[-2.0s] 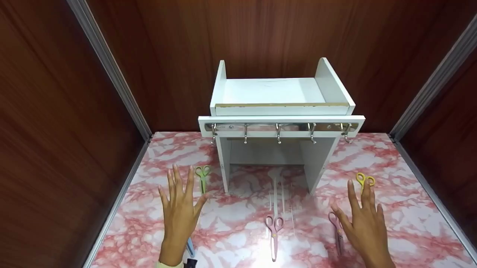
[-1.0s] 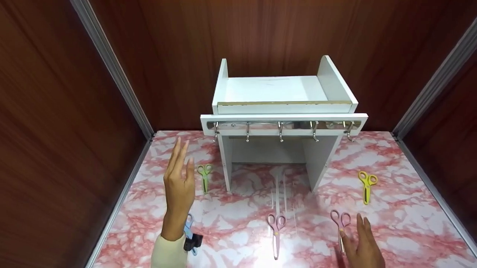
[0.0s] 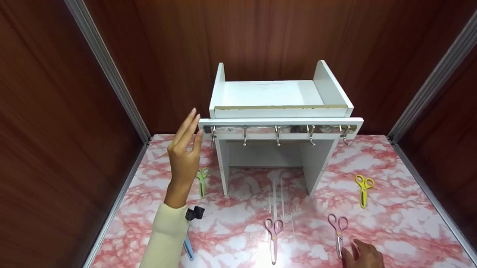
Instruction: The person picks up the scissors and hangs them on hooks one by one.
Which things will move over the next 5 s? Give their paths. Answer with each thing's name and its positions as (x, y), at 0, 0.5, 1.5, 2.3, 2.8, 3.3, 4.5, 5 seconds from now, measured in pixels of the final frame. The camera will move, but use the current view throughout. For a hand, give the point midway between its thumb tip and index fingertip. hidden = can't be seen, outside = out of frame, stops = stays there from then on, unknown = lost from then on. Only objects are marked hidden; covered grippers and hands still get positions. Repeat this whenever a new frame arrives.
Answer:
pink scissors: (338, 232) (338, 232) (338, 233) (339, 233) (337, 232) (337, 233) (341, 226) (343, 221)
right hand: (352, 242) (345, 246) (346, 253) (348, 252) (352, 251) (350, 251) (358, 244) (359, 240)

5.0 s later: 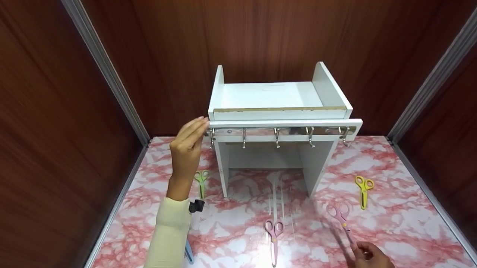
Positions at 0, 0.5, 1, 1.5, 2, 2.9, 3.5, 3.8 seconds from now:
pink scissors: (344, 223) (346, 221) (347, 214) (347, 209) (348, 203) (349, 190) (349, 181) (350, 174)
right hand: (360, 242) (360, 237) (362, 231) (362, 227) (363, 220) (363, 207) (365, 198) (366, 192)

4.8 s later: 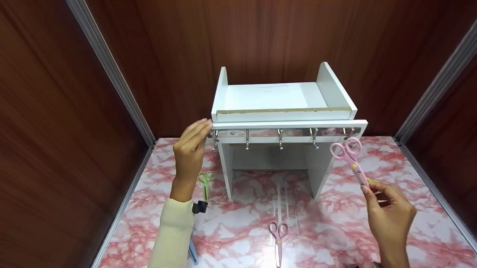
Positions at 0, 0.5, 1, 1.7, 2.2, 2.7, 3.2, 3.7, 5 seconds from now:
pink scissors: (353, 165) (351, 164) (350, 165) (349, 165) (347, 166) (346, 167) (346, 167) (346, 166) (342, 159)
right hand: (369, 182) (365, 180) (363, 180) (362, 181) (359, 181) (358, 181) stops

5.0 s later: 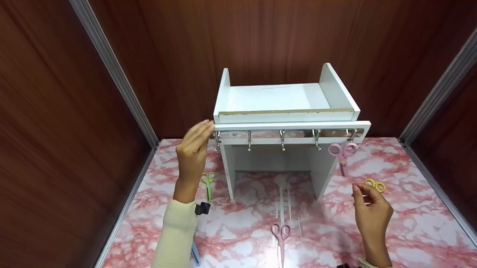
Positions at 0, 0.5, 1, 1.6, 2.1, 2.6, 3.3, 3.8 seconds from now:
right hand: (358, 182) (359, 186) (360, 191) (365, 193) (368, 193) (374, 194) (377, 197) (378, 201)

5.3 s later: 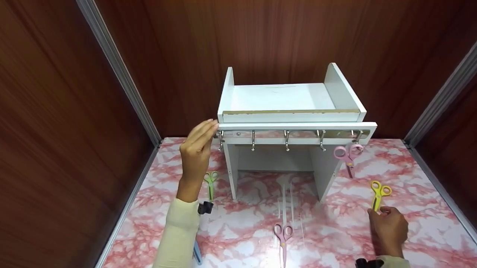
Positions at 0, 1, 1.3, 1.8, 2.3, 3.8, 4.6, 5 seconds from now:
yellow scissors: (379, 197) (377, 196) (373, 194) (370, 193) (369, 195) (370, 197) (371, 197) (374, 197)
right hand: (379, 206) (380, 206) (380, 208) (381, 209) (381, 210) (384, 211) (385, 213) (388, 213)

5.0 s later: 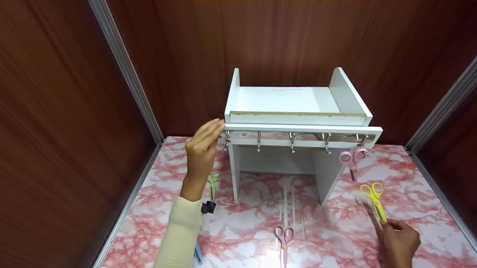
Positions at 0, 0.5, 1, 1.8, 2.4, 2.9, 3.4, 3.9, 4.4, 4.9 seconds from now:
yellow scissors: (376, 202) (380, 201) (383, 200) (387, 199) (390, 198) (390, 197) (388, 197) (385, 196) (381, 194) (376, 193)
right hand: (389, 218) (391, 218) (394, 217) (397, 217) (400, 218) (400, 218) (399, 218) (397, 217) (394, 215) (389, 212)

